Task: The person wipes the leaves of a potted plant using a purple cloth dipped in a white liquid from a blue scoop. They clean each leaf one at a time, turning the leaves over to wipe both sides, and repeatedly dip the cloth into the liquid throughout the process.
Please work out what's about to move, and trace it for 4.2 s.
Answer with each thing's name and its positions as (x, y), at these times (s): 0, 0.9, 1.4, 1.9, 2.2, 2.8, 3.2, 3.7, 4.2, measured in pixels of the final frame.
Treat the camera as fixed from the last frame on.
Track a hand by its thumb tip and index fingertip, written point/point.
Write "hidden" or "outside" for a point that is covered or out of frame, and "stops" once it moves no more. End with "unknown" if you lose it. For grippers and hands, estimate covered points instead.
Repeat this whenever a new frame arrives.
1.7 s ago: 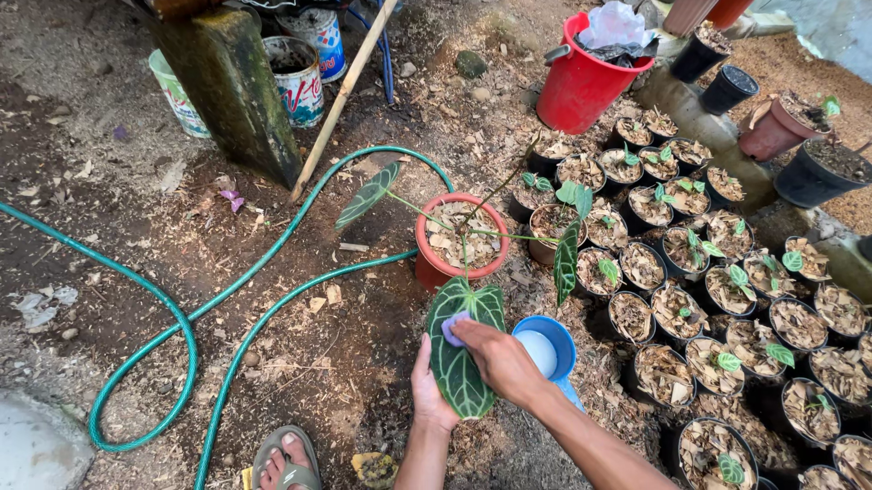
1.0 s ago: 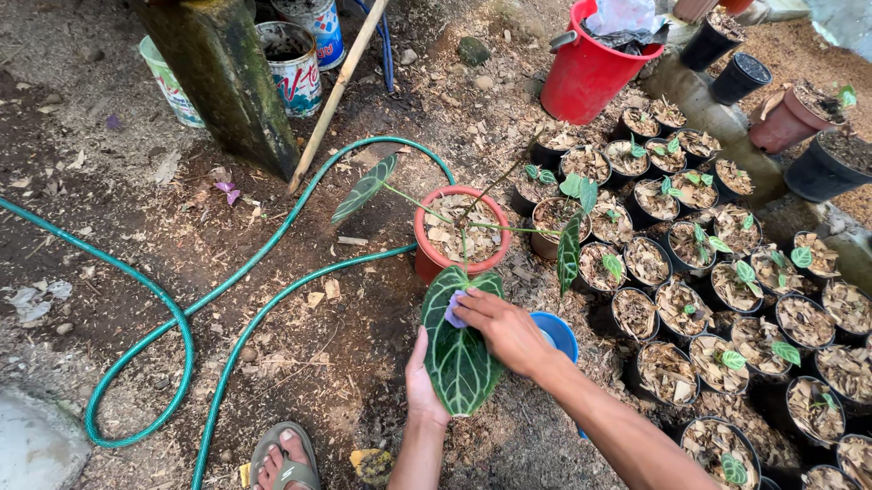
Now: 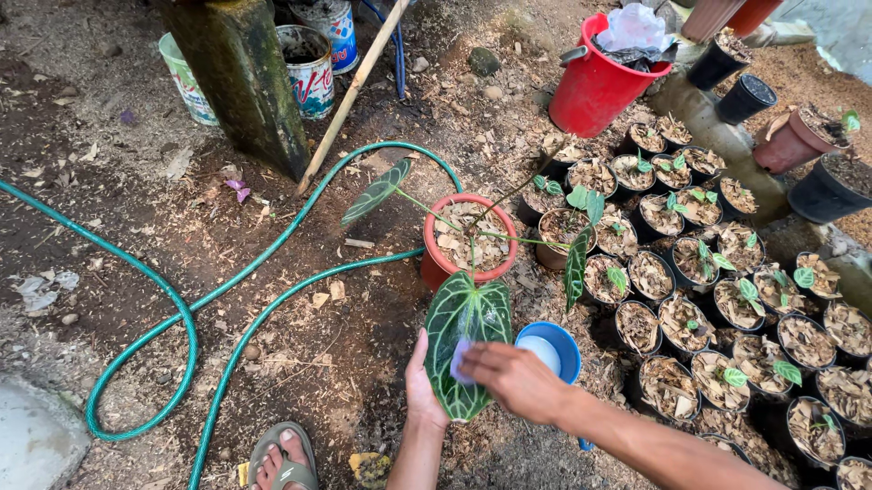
purple cloth: (462, 361) (448, 410) (465, 297) (434, 371) (450, 283) (451, 284) (428, 338) (466, 261) (451, 287)
right hand: (493, 380)/(461, 365) (484, 427)/(451, 419) (491, 322)/(463, 305) (475, 373)/(440, 365) (475, 310)/(450, 287) (472, 311)/(447, 292) (469, 356)/(431, 342) (484, 285)/(464, 266) (475, 313)/(448, 291)

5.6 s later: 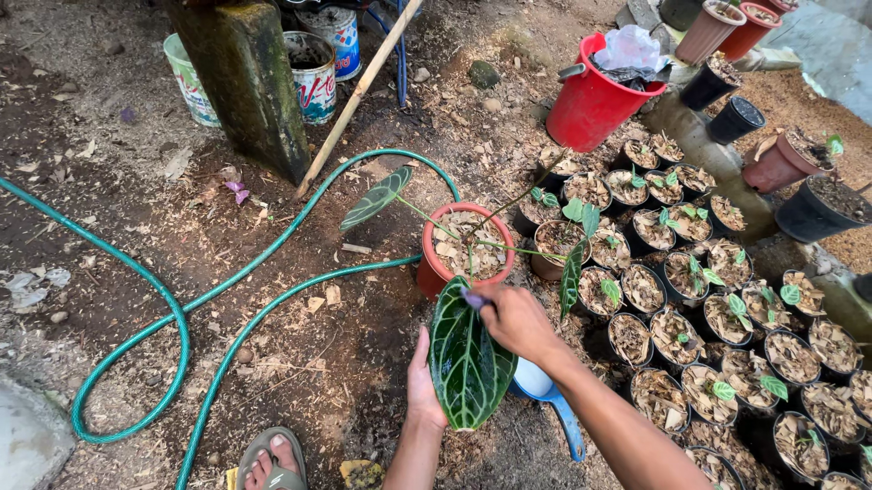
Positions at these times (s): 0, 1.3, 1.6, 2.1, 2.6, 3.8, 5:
purple cloth: (473, 298) (440, 390) (468, 411) (501, 292) (474, 364) (466, 387) (468, 320)
left hand: (424, 323)/(464, 317) (425, 317)/(458, 308) (431, 324)/(462, 312) (454, 324)/(482, 313) stops
right hand: (487, 310)/(469, 294) (482, 407)/(438, 398) (517, 407)/(466, 411) (527, 309)/(501, 289) (515, 380)/(475, 363) (514, 418)/(464, 393) (491, 340)/(466, 319)

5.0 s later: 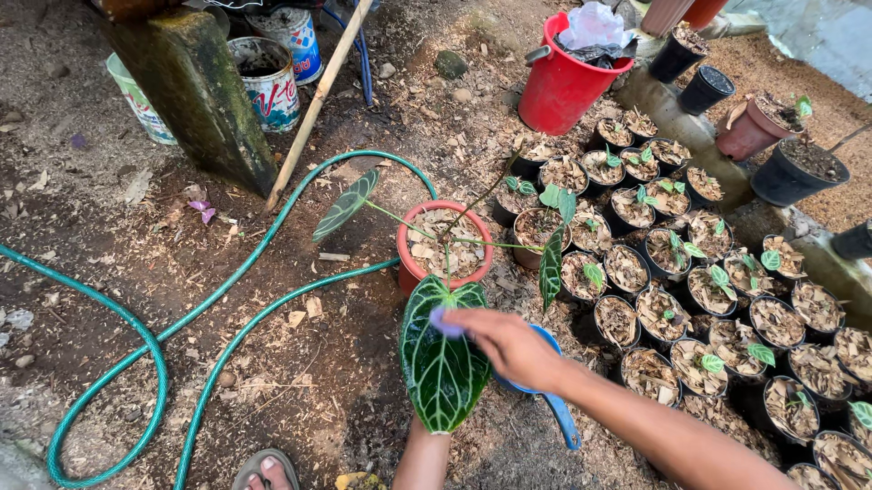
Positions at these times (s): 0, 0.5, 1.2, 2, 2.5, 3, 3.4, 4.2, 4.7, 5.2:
purple cloth: (446, 321) (431, 389) (432, 307) (448, 293) (509, 314) (505, 368) (490, 341) (475, 307) (422, 338) (458, 294)
large green veined plant leaf: (446, 354) (447, 351) (444, 353) (443, 356) (444, 349) (450, 348) (447, 327) (428, 350) (418, 355) (420, 354)
left hand: (437, 324)/(460, 311) (437, 326)/(460, 313) (434, 322)/(455, 310) (431, 322)/(451, 310) (434, 317)/(454, 304) (390, 309)/(392, 298) (496, 338)/(453, 287) (429, 305)/(435, 287) (410, 305)/(424, 284) (413, 312)/(426, 289)
right hand: (470, 340)/(443, 321) (474, 410)/(427, 398) (463, 334)/(426, 315) (473, 322)/(445, 300) (511, 299)/(496, 301) (470, 329)/(463, 330) (484, 303)/(462, 306) (467, 292)/(468, 260) (429, 352)/(418, 322) (452, 285)/(445, 259)

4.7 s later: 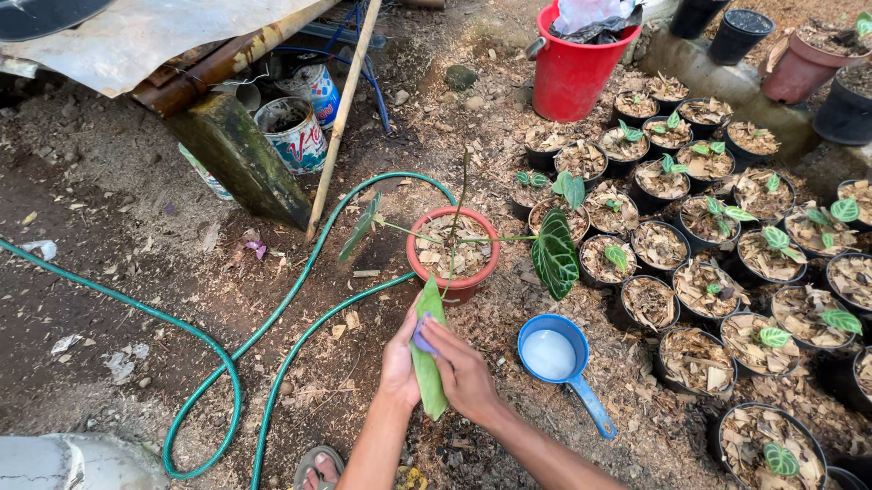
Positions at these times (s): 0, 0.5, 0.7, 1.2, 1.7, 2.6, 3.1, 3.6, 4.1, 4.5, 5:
purple cloth: (424, 333) (460, 291) (445, 290) (435, 292) (444, 287) (463, 300) (422, 374) (431, 318) (443, 353) (431, 331) (474, 338)
right hand: (432, 346)/(418, 320) (451, 282)/(444, 260) (445, 296)/(435, 273) (447, 302)/(431, 283) (449, 290)/(437, 269) (465, 305)/(458, 282) (440, 395)/(425, 372) (445, 341)/(430, 317) (454, 361)/(439, 338) (443, 358)/(429, 332) (479, 336)/(467, 318)

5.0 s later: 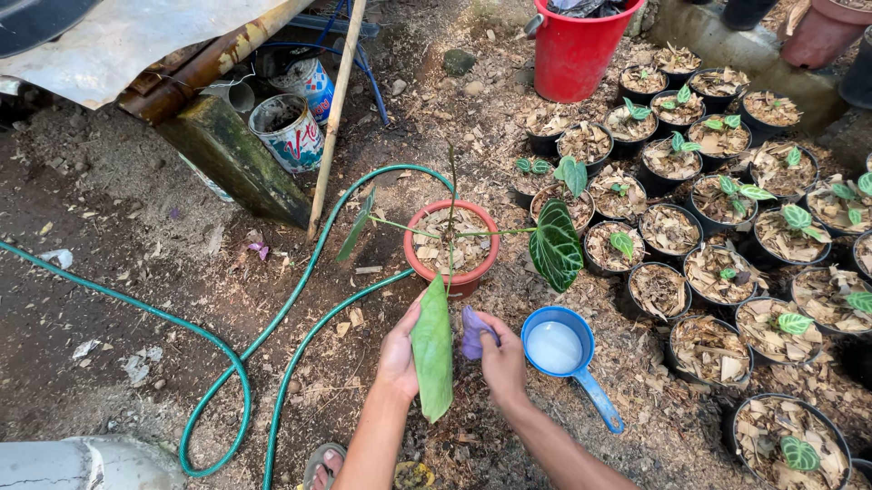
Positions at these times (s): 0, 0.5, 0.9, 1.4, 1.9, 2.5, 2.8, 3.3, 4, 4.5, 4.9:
purple cloth: (474, 332) (470, 327) (467, 323) (423, 320) (430, 325) (433, 313) (434, 309) (440, 301) (417, 315) (414, 324) (447, 291)
large green veined plant leaf: (433, 348) (448, 325) (437, 319) (421, 322) (417, 321) (417, 319) (419, 314) (419, 316) (435, 305) (436, 300) (427, 317)
left hand: (419, 305)/(434, 285) (471, 367)/(452, 320) (434, 335)/(435, 315) (391, 327)/(426, 311) (377, 323)/(421, 306) (380, 322)/(413, 299) (384, 327)/(406, 295) (381, 328)/(420, 309) (392, 327)/(425, 303) (390, 328)/(421, 302) (386, 326)/(417, 296)
right hand: (480, 330)/(467, 312) (460, 326)/(453, 310) (463, 318)/(466, 290) (435, 341)/(424, 313) (442, 341)/(424, 315) (445, 336)/(430, 313) (440, 331)/(431, 309) (449, 327)/(435, 305) (431, 340)/(415, 317) (421, 348)/(405, 328) (456, 317)/(440, 295)

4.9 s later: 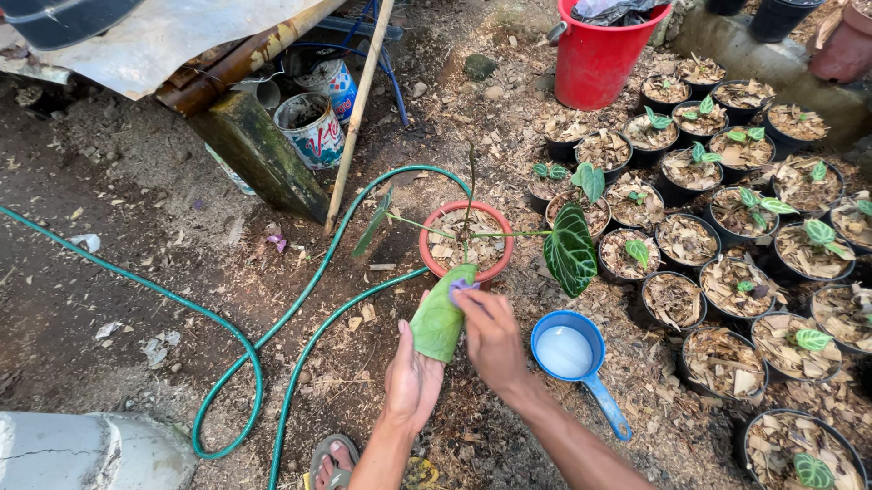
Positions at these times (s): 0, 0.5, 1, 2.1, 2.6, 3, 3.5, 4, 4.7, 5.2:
purple cloth: (462, 290) (470, 281) (537, 289) (455, 314) (444, 332) (460, 319) (459, 306) (498, 277) (481, 304) (516, 304)
large green veined plant leaf: (441, 314) (443, 318) (470, 319) (490, 328) (500, 328) (509, 339) (530, 327) (537, 332) (549, 325) (553, 331)
left hand: (400, 320)/(431, 294) (403, 320)/(435, 294) (484, 344)/(500, 322) (459, 312)/(458, 292) (429, 313)/(448, 297) (435, 305)/(460, 287) (461, 297)/(456, 280) (502, 278)/(490, 257) (486, 312)/(480, 288) (516, 307)/(514, 280)
right hand: (469, 316)/(455, 293) (481, 302)/(468, 281) (549, 280)/(543, 272) (507, 311)/(497, 304) (495, 317)/(502, 300) (489, 333)/(492, 299) (534, 300)/(519, 299) (538, 297)/(519, 291) (561, 292)/(541, 286) (556, 293)/(537, 288)

